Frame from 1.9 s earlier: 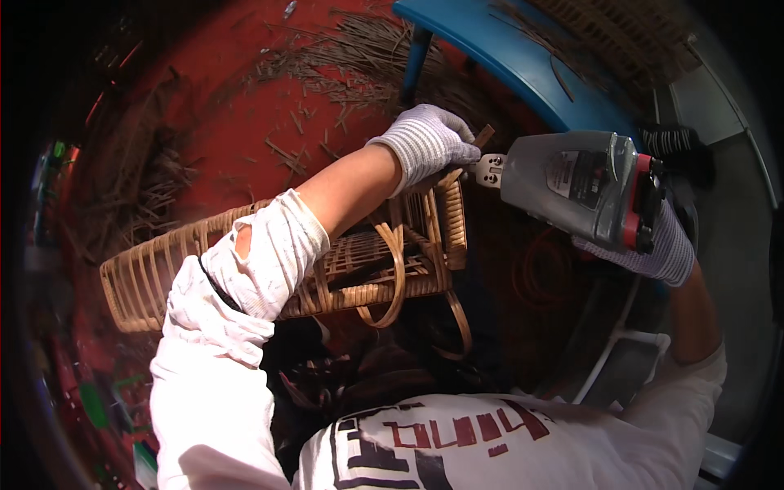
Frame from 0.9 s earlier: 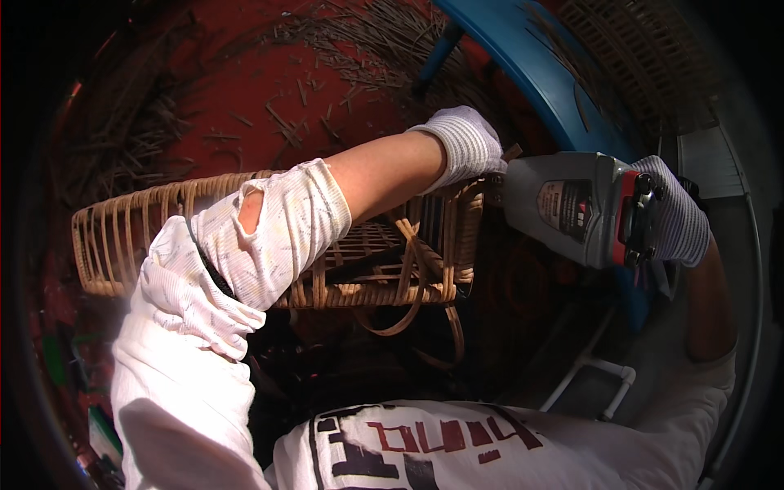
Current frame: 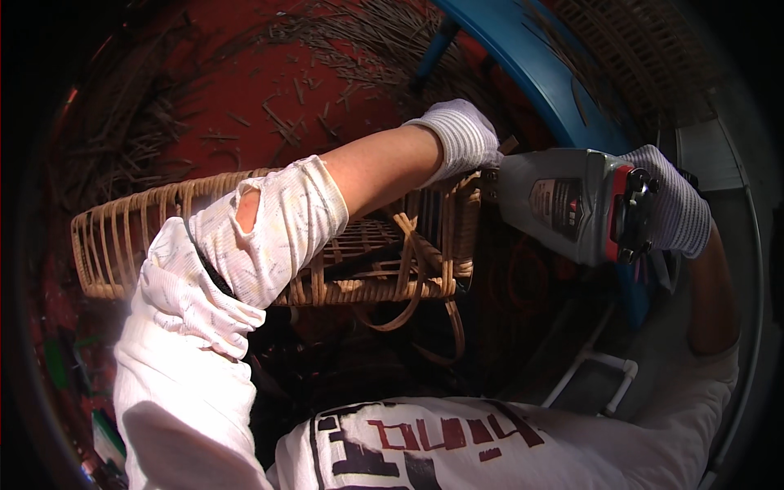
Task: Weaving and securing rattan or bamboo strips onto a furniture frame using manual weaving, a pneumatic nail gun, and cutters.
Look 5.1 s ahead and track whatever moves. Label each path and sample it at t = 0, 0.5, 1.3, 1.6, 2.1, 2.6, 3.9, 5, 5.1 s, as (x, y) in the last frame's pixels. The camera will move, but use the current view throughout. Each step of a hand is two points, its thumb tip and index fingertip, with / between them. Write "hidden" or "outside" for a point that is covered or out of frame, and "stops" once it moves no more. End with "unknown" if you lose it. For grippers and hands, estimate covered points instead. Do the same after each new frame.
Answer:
woven rattan frame: (312, 245) (316, 244) (331, 234) (360, 226) (364, 222) (362, 212) (280, 218) (330, 211) (330, 211)
pneumatic nail gun: (571, 203) (570, 195) (651, 233) (627, 221) (627, 209) stops
pink-handled cutters: hidden hidden hidden (674, 263) (674, 263) (674, 263) hidden (556, 277) (566, 266)
short rattan strip: (507, 146) hidden hidden (460, 132) (465, 115) (442, 121) hidden (510, 146) (510, 146)
left hand: (503, 159)/(481, 151) (494, 154)/(478, 142) (472, 147)/(466, 145) (462, 143)/(457, 145) (460, 129)/(460, 127) (432, 145)/(437, 139) (511, 148)/(513, 127) (490, 261)/(501, 242) (497, 252)/(512, 234)
right hand: (602, 257)/(582, 182) (597, 245)/(590, 193) (633, 248)/(641, 238) (625, 240)/(631, 234) (556, 255)/(557, 254) (559, 286)/(559, 283) unknown

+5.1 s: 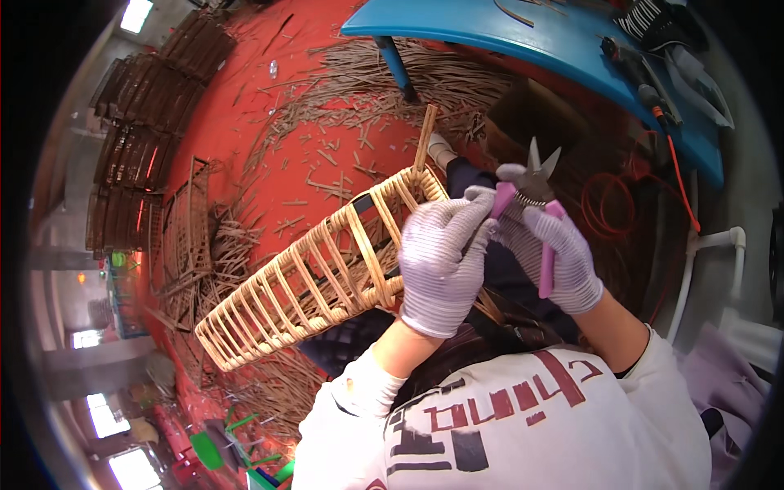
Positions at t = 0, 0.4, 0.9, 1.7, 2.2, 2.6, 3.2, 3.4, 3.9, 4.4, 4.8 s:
woven rattan frame: (328, 269) (334, 267) (339, 271) (366, 251) (378, 240) (336, 266) (338, 266) (334, 273) (328, 274) (330, 270) (343, 281)
pink-handled cutters: (530, 202) (479, 174) (451, 182) (618, 135) (692, 132) (691, 130) stops
long rattan strip: (488, 306) (488, 306) (488, 306) (488, 306) (488, 306) (488, 306) (488, 306) (481, 314) (505, 302) (442, 294) (310, 181)
short rattan strip: (424, 136) (423, 131) (414, 153) (496, 227) stops
left hand: (482, 222)/(481, 202) (411, 140)/(404, 118) (411, 130)/(415, 123) (324, 200)/(329, 171) (339, 242)/(325, 223) (343, 243)/(344, 230) (374, 273)/(365, 251) (394, 282)/(382, 259) (423, 261)/(414, 239) (414, 235)/(415, 209) (397, 219)/(384, 189)
right hand: (534, 204)/(502, 168) (484, 185)/(472, 151) (460, 184)/(451, 158) (601, 134)/(611, 113) (677, 127)/(679, 135) (693, 98)/(707, 95) (490, 261)/(479, 247) (476, 292)/(458, 285) (476, 265)/(470, 257) (435, 192)/(430, 190) (390, 178)/(393, 165)

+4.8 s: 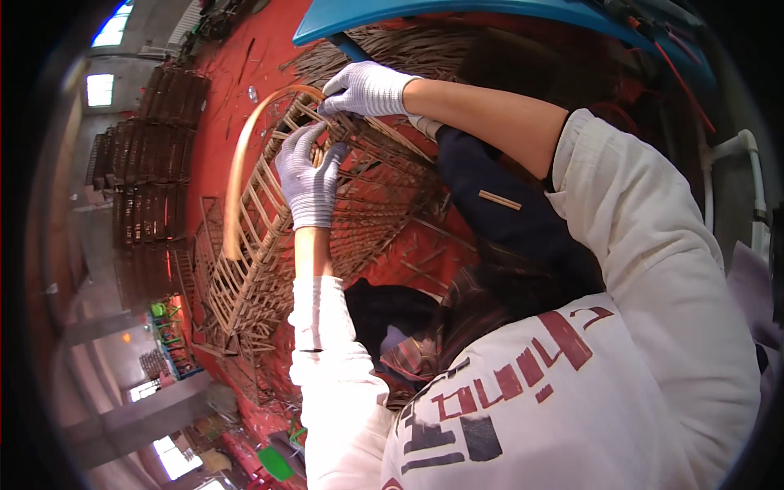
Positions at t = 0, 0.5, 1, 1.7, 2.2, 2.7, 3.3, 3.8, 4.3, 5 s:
woven rattan frame: (306, 214) (285, 215) (277, 215) (288, 210) (292, 212) (294, 211) (296, 194) (296, 201) (293, 179) (351, 148)
long rattan strip: (247, 132) (287, 42) (265, 70) (282, 72) (291, 70) (293, 69) (287, 60) (286, 70) (227, 129) (249, 152)
left hand: (344, 149)/(323, 126) (355, 158)/(331, 133) (359, 165)/(337, 136) (378, 173)/(356, 142) (334, 169)/(319, 159) (332, 107)/(319, 103) (341, 116)/(324, 111) (341, 118)/(324, 113) (327, 115)/(319, 110) (315, 141)/(309, 140)
right hand: (319, 113)/(326, 106) (310, 83)/(319, 78) (295, 95)/(307, 94) (308, 94)/(322, 99) (316, 94)/(330, 102) (312, 96)/(326, 104) (305, 82)/(322, 98) (306, 95)/(319, 105) (416, 9)/(410, 15) outside

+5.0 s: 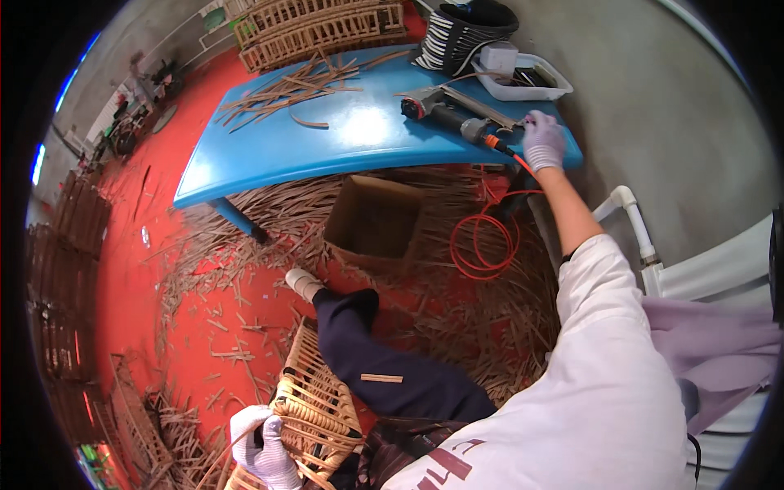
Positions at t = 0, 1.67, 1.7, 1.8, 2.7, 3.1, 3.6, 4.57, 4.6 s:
woven rattan frame: (306, 416) (270, 487) (270, 488) (270, 488) (268, 488) (269, 489) (267, 489) (285, 458) (287, 454)
pink-handled cutters: (529, 125) (286, 456) (286, 454) (284, 461) (258, 464) (262, 457) (261, 453) (540, 137) (542, 135)
long rattan strip: (223, 456) (222, 436) (222, 436) (220, 436) (223, 442) (224, 444) (225, 446) (206, 418) (207, 417)
right hand: (526, 123)/(530, 116) (338, 405)/(318, 382) (338, 403)/(319, 381) (337, 407)/(319, 387) (328, 356)/(290, 359) (332, 361)/(298, 360) (329, 357)/(296, 358) (535, 132)/(548, 117) (533, 132)/(546, 117)

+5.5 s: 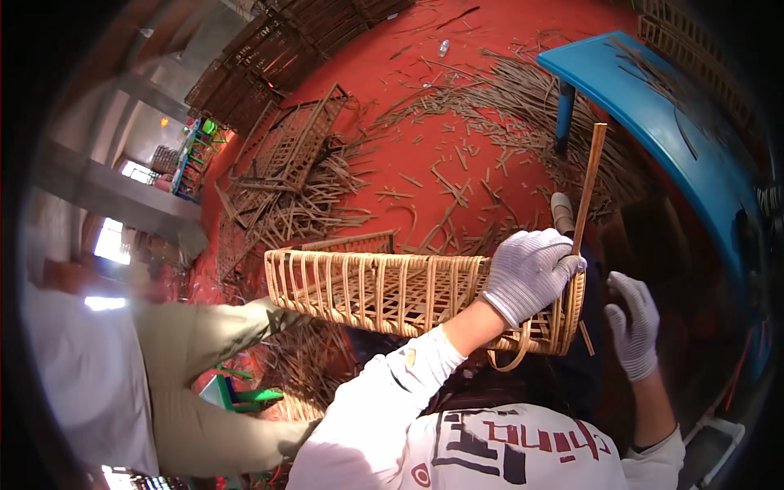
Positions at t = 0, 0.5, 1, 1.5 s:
woven rattan frame: (416, 296) (406, 292) (406, 293) (410, 277)
long rattan strip: (586, 202) (600, 211) (609, 210) (609, 214)
right hand: (608, 303)/(614, 277) (575, 300)/(593, 267) (577, 299)/(596, 267) (576, 303)/(593, 274)

